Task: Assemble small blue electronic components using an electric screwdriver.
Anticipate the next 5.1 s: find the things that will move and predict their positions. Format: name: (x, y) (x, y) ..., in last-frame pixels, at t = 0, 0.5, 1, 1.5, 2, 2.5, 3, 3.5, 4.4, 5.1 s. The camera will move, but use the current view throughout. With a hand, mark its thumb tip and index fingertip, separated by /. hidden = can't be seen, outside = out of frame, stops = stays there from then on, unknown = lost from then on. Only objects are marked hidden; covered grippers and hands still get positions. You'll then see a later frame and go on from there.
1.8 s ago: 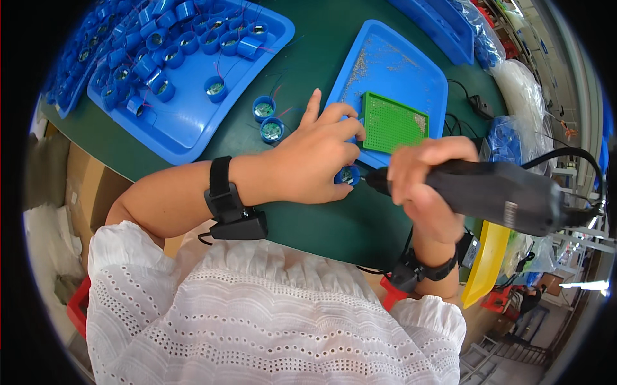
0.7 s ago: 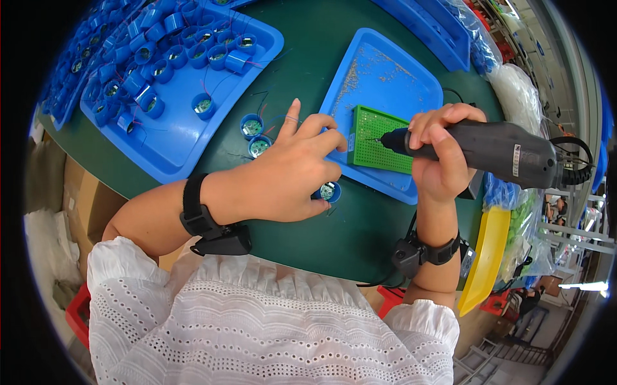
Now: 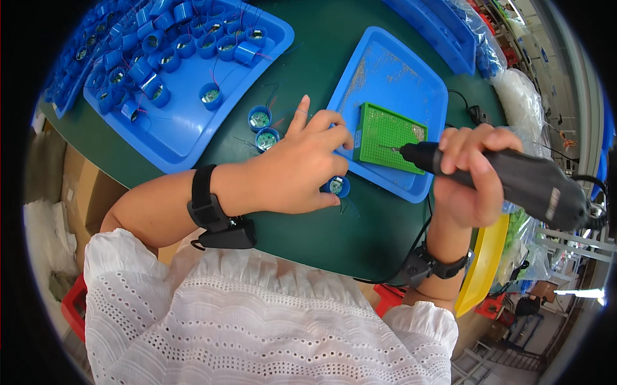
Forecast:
dark gray electric screwdriver: (501, 176) (471, 206) (465, 198) (458, 207) (480, 211) (551, 277) (542, 280) stops
round blue component with circuit board: (336, 186) (338, 186) (339, 186) (340, 186) (340, 183) (316, 177) (311, 149) (148, 204) hidden hidden
round blue component with circuit board: (267, 141) (267, 141) (267, 141) (267, 141) (267, 141) (267, 141) (292, 148) (140, 195) hidden hidden
left hand: (327, 200)/(331, 178) (330, 200)/(333, 177) (331, 198)/(333, 177) (331, 199)/(338, 178) (332, 196)/(333, 173) (301, 199)/(308, 99) (312, 162)/(308, 139) (159, 211)/(141, 195) (224, 85)/(220, 67) (235, 47)/(232, 42)
right hand: (479, 161)/(496, 135) (411, 201)/(436, 173) (404, 192)/(428, 165) (374, 201)/(395, 185) (419, 211)/(438, 179) (557, 281)/(576, 269) (550, 295)/(560, 284) stops

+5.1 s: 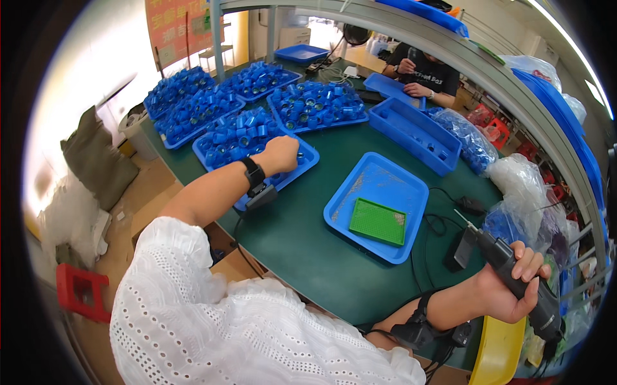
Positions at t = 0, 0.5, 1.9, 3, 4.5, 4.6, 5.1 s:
dark gray electric screwdriver: (516, 274) (522, 283) hidden (519, 275) (532, 288) (532, 286) (533, 282)
left hand: (290, 160)/(289, 157) (262, 179)/(274, 136) (269, 161)/(269, 132) (278, 182)/(298, 151) (370, 185)/(387, 170) (398, 186)/(418, 174) (497, 218)/(511, 228)

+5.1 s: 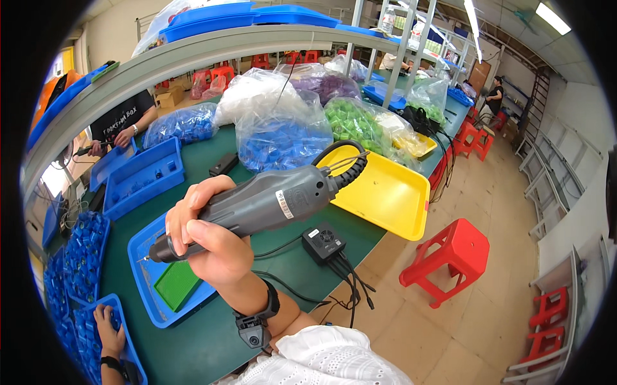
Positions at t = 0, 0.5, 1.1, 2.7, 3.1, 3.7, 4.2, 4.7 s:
dark gray electric screwdriver: (249, 207) (236, 216) (233, 213) (244, 210) (258, 208) (270, 196) (264, 205) (256, 202)
bunch of round blue components: hidden hidden hidden (141, 324) (209, 327) (196, 340) stops
small bunch of round blue components: hidden hidden hidden (107, 338) (107, 338) (107, 338) (108, 329) (129, 333)
left hand: (154, 229)/(176, 210) (144, 240)/(164, 220) (144, 237)/(163, 217) (154, 332)/(145, 326) (229, 344)/(226, 334) (199, 354)/(173, 322) (119, 327)/(102, 319) (143, 337)/(130, 327)
right hand: (203, 232)/(204, 207) (185, 239)/(183, 216) (178, 239)/(175, 217) (263, 198)/(262, 170) (281, 193)/(279, 165) (292, 183)/(292, 158) (282, 192)/(281, 164) (285, 189)/(285, 162)

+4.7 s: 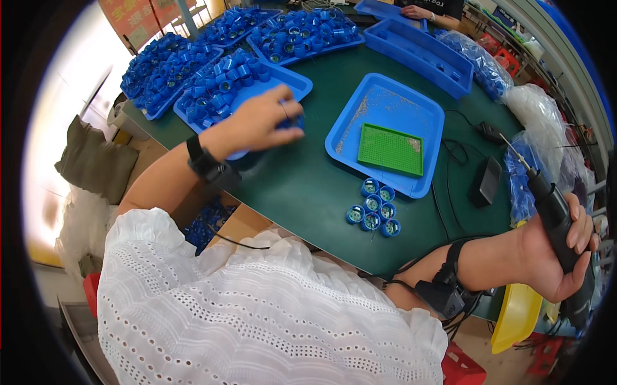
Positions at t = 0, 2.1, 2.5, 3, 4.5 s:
dark gray electric screwdriver: (559, 231) (554, 219) (554, 221) (553, 222) (519, 176)
small bunch of round blue components: (290, 118) (343, 191) (343, 191) (343, 191) (367, 197)
left hand: (295, 136)/(296, 116) (263, 99)/(263, 83) (255, 120)/(254, 92) (243, 98)/(243, 87) (348, 218)/(372, 183)
right hand: (582, 261)/(591, 247) (573, 229)/(581, 210) (575, 234)/(583, 214) (574, 235)/(583, 215) (510, 167)/(511, 138)

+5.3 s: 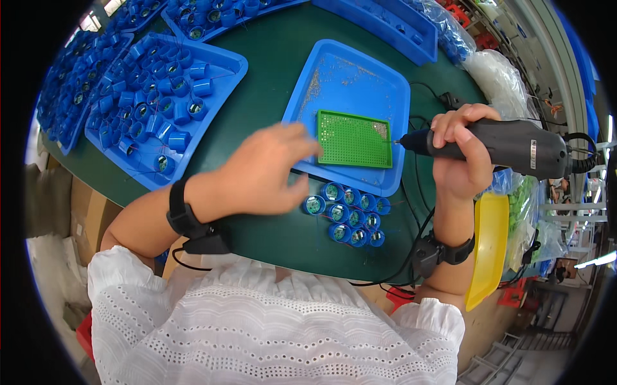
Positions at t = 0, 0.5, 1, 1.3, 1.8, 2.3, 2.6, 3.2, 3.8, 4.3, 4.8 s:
dark gray electric screwdriver: (490, 145) (514, 203) (510, 216) (503, 218) (501, 217) (494, 219) (496, 224) (491, 230) (499, 237) (499, 236) (506, 212)
green perforated screw tray: (354, 140) (354, 140) (366, 120) (368, 103) (366, 102) (358, 105) (352, 104) (353, 114) (362, 111) (354, 135) (346, 139)
left hand: (305, 180)/(316, 162) (315, 141)/(332, 120) (337, 140)/(369, 89) (340, 123)/(372, 68) (348, 130)/(360, 67) (362, 132)/(347, 84) (362, 131)/(344, 85) (327, 100)/(331, 101) (352, 125)/(350, 120) (346, 153)/(345, 150) (289, 208)/(297, 178)
right hand: (463, 131)/(471, 109) (493, 189)/(506, 170) (489, 201)/(500, 186) (485, 204)/(496, 190) (482, 201)/(492, 188) (478, 208)/(489, 196) (480, 212)/(490, 199) (478, 218)/(487, 205) (487, 224)/(496, 209) (490, 223)/(501, 207) (498, 202)/(509, 180)

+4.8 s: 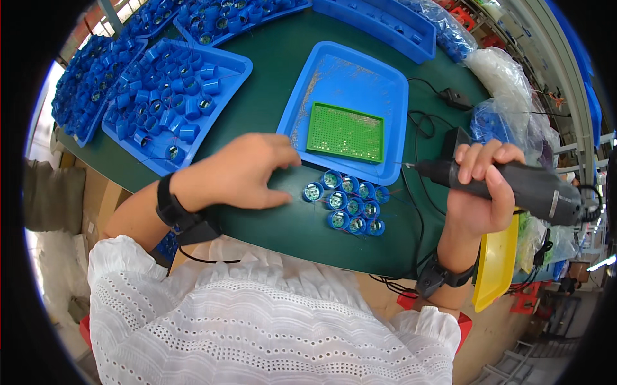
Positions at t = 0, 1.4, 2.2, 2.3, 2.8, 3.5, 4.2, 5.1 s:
dark gray electric screwdriver: (503, 185) (424, 125) (401, 166) (398, 169) (390, 164) (381, 149) (394, 146) (422, 127)
left hand: (288, 194)/(296, 165) (308, 198)/(314, 177) (310, 197)/(314, 177) (310, 197)/(315, 176) (308, 199)/(310, 180) (310, 198)/(315, 178) (307, 199)/(303, 181) (300, 202)/(314, 178)
right hand: (493, 175)/(502, 151) (382, 123)/(393, 104) (353, 172)/(375, 145) (345, 172)/(365, 148) (337, 170)/(352, 149) (323, 168)/(336, 148) (368, 165)/(380, 126) (381, 128)/(395, 107)

